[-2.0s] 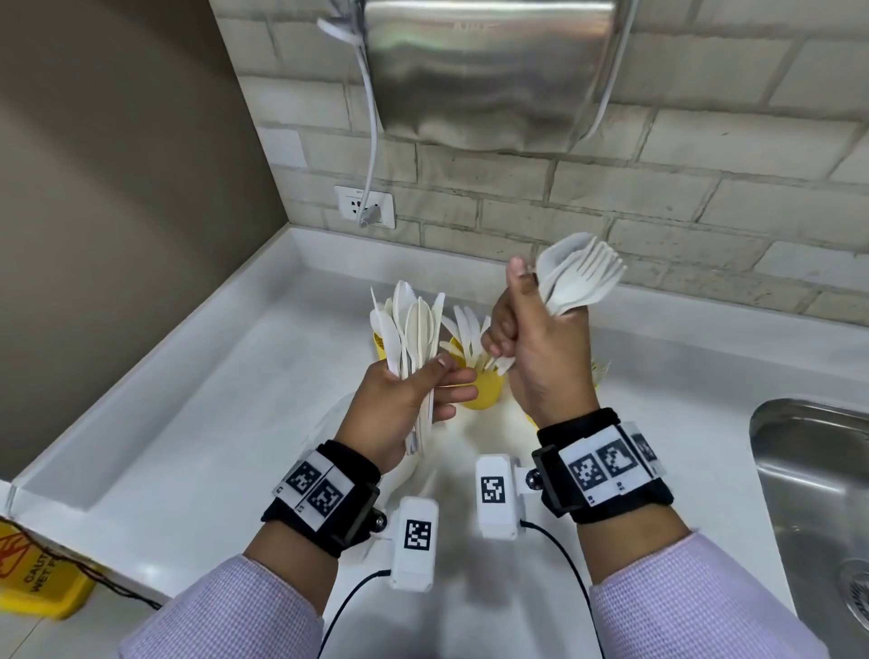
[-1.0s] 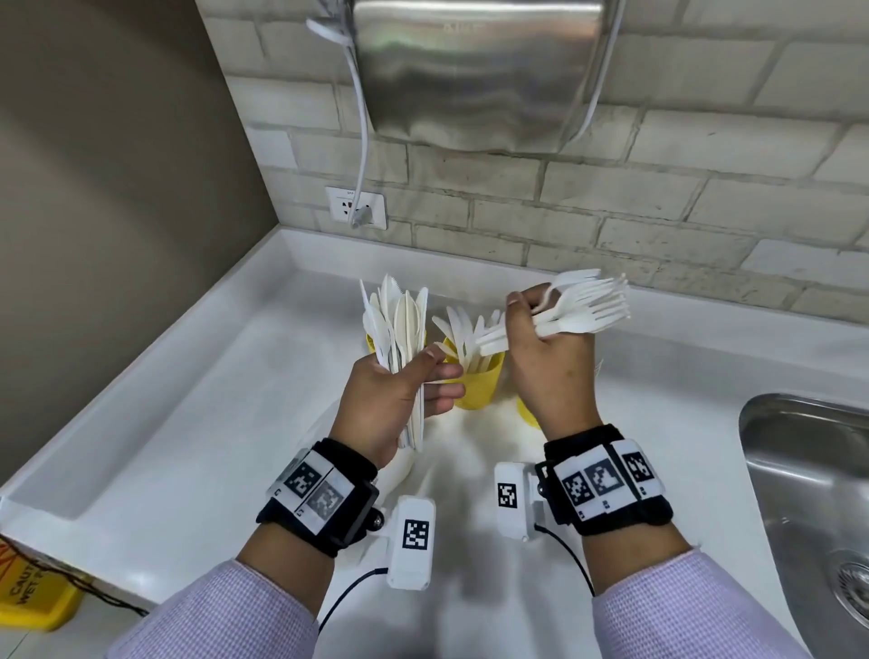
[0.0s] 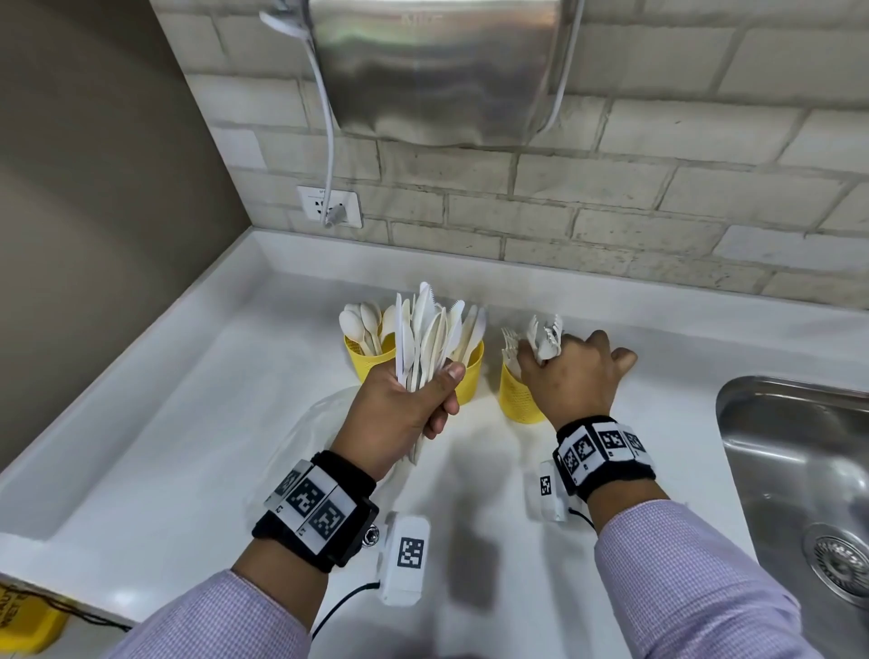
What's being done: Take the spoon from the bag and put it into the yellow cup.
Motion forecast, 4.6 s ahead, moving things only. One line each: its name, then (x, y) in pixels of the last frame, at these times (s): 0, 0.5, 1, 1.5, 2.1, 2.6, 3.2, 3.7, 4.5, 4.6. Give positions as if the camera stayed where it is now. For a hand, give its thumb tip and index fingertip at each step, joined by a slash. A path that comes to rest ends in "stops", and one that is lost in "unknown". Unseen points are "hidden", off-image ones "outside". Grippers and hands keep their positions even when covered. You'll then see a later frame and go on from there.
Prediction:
bunch of white plastic spoons and knives: (421, 348) (433, 351) (424, 348) (416, 351) (398, 347) (409, 349) (421, 354) (420, 355) (407, 348) (407, 349)
bunch of white plastic knives: hidden hidden hidden hidden (457, 315) (513, 310) (483, 272) (518, 281) (513, 278) (485, 287)
left hand: (457, 364)/(457, 383) (464, 369)/(467, 381) (456, 366)/(469, 369) (448, 366)/(461, 359) (434, 355)/(444, 359) (443, 365)/(458, 368) (458, 372)/(465, 390) (457, 372)/(457, 390) (439, 358)/(440, 379) (442, 358)/(439, 380)
right hand: (525, 348)/(548, 372) (523, 335)/(533, 307) (513, 311)/(493, 286) (456, 315)/(452, 329) (456, 316)/(440, 323) (563, 260)/(537, 267) (450, 289)/(447, 302) (530, 243)/(514, 257) (464, 297)/(466, 297) (442, 315)/(448, 306)

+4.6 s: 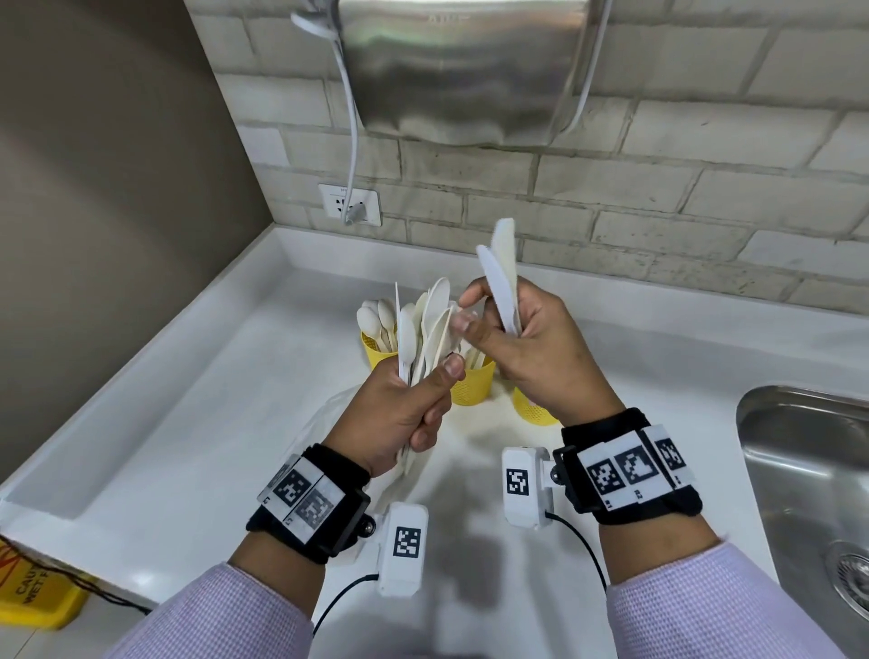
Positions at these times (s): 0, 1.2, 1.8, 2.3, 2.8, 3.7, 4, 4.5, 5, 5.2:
bunch of white plastic spoons and knives: (425, 345) (433, 345) (438, 347) (441, 358) (445, 360) (434, 346) (424, 343) (421, 344) (423, 343) (400, 340)
bunch of white plastic knives: (504, 285) (575, 257) (536, 275) (507, 284) (539, 257) (583, 299) (574, 270) (511, 269) (555, 295) (566, 308)
left hand: (459, 355)/(456, 377) (454, 360)/(458, 371) (462, 364)/(449, 344) (463, 367)/(450, 338) (464, 381)/(460, 358) (452, 355)/(444, 382) (444, 349)/(443, 365) (434, 352)/(426, 368) (435, 356)/(424, 374) (425, 340)/(427, 375)
right hand: (460, 313)/(467, 304) (549, 252)/(532, 272) (493, 301)/(483, 295) (470, 322)/(461, 302) (491, 288)/(497, 294) (609, 264)/(595, 265) (532, 246)/(525, 271) (460, 289)/(457, 297) (534, 265)/(522, 288) (586, 271)/(571, 276)

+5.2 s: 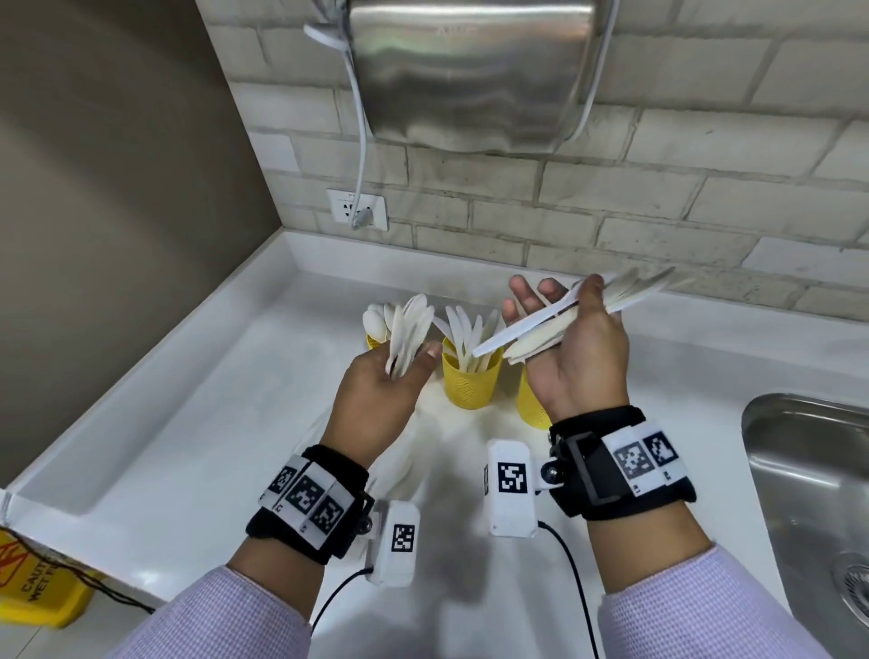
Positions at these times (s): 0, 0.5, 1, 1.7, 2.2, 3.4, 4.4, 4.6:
bunch of white plastic spoons and knives: (406, 342) (412, 355) (395, 346) (383, 325) (382, 323) (386, 324) (392, 305) (386, 306)
bunch of white plastic knives: (570, 312) (533, 279) (550, 307) (474, 326) hidden hidden hidden hidden
left hand: (430, 343)/(431, 377) (430, 331)/(452, 367) (407, 328)/(436, 359) (396, 320)/(400, 364) (386, 318)/(411, 340) (404, 336)/(409, 334) (393, 321)/(377, 334) (389, 318)/(379, 328)
right hand: (590, 276)/(575, 281) (464, 275)/(475, 322) (532, 280)/(506, 314) (456, 324)/(472, 337) (453, 309)/(470, 290) (399, 288)/(395, 316) (395, 280)/(394, 284) (378, 283)/(385, 285)

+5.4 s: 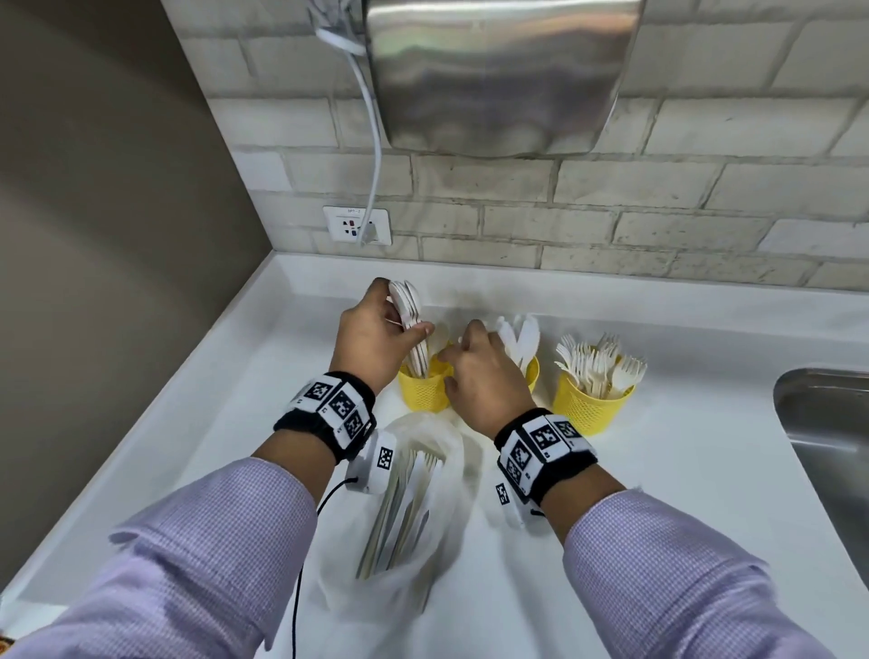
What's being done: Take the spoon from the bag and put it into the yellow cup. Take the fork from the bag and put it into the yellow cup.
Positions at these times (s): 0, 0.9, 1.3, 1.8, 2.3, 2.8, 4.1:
bunch of white plastic spoons and knives: (410, 326) (424, 346) hidden hidden hidden hidden hidden
left hand: (431, 326)/(401, 308) (410, 337)/(411, 312) (396, 440)/(395, 453) (391, 520)/(381, 485) (424, 528)/(394, 530) (410, 529)/(392, 537) (394, 529)/(395, 527)
right hand: (455, 377)/(445, 360) (439, 380)/(438, 387) (430, 427)/(420, 434) (442, 514)/(457, 529) (429, 518)/(440, 529) (428, 517)/(435, 540) (416, 521)/(418, 511)

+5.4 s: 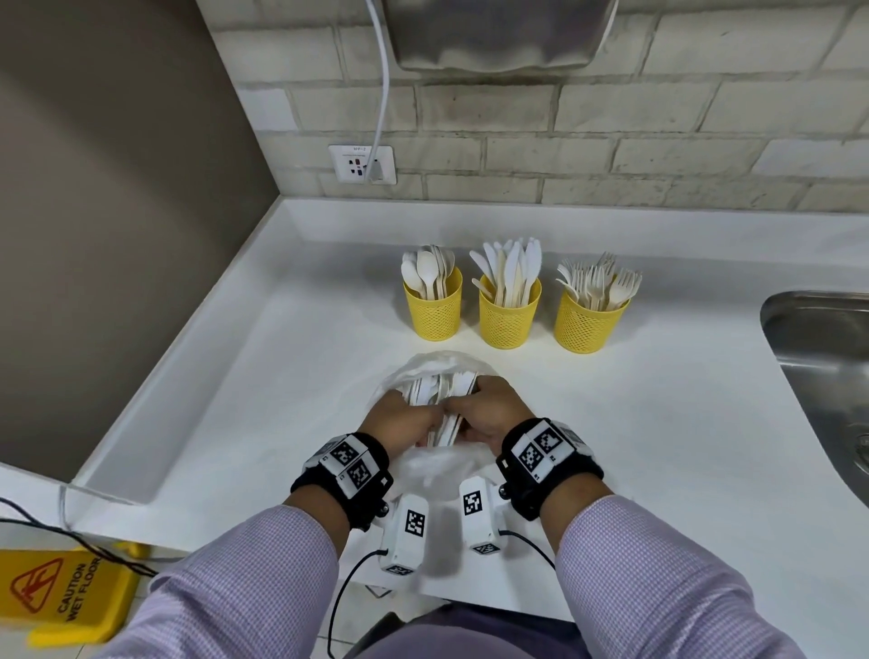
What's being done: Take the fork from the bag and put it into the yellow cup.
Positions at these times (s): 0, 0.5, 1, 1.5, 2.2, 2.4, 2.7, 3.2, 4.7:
bunch of mixed white plastic cutlery: (440, 405) (435, 397) (434, 398) (446, 403) (403, 343) (397, 308) (421, 298) (463, 296) (497, 267)
left hand: (437, 417)/(432, 425) (451, 442)/(449, 424) (439, 435)/(443, 420) (448, 438)/(458, 410) (439, 364)/(435, 361) (440, 317)/(433, 317) (473, 315)/(467, 297) (505, 312)/(510, 295) (537, 293)/(542, 284)
right hand: (439, 414)/(438, 403) (436, 395)/(433, 400) (443, 348)/(450, 367) (450, 341)/(446, 363) (471, 313)/(449, 341) (455, 344)/(437, 355) (449, 314)/(412, 321) (514, 297)/(495, 307) (558, 221)/(531, 237)

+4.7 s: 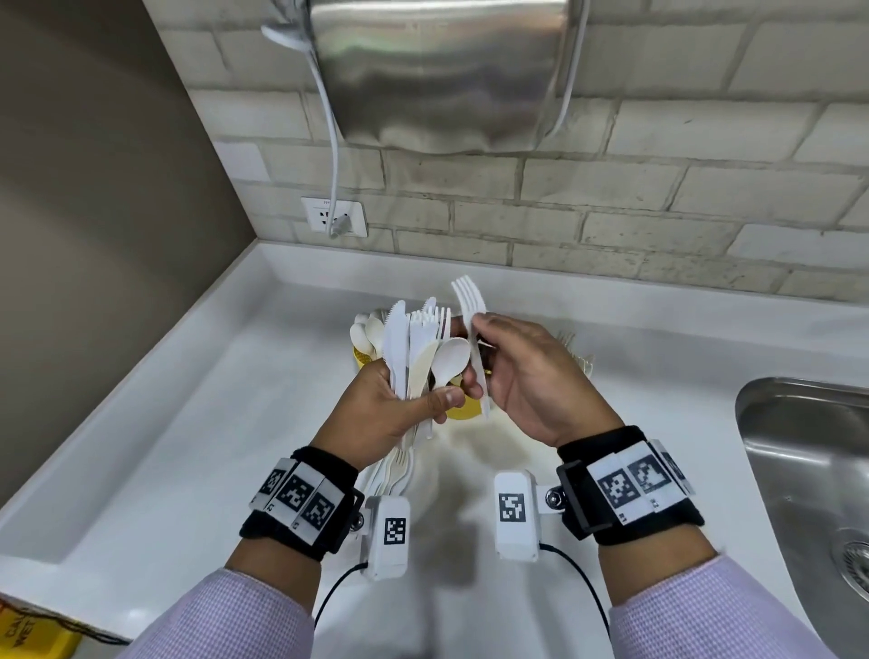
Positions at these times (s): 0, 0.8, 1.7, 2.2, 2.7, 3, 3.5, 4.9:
bunch of mixed white plastic cutlery: (415, 360) (432, 367) (450, 371) (426, 366) (421, 361) (424, 358) (432, 365) (435, 364)
small bunch of white plastic forks: (474, 330) (518, 316) (510, 304) (540, 321) (505, 325) (517, 314) (521, 304) (551, 297)
left hand: (455, 391)/(463, 381) (461, 401)/(457, 410) (467, 398)/(472, 402) (466, 386)/(462, 396) (455, 386)/(459, 382) (456, 386)/(456, 384) (459, 390)/(453, 404) (462, 380)/(452, 395)
right hand: (475, 321)/(447, 334) (527, 291)/(523, 296) (480, 293)/(475, 333) (527, 291)/(536, 298) (460, 338)/(454, 337) (472, 322)/(469, 330) (487, 303)/(481, 312) (504, 293)/(497, 302)

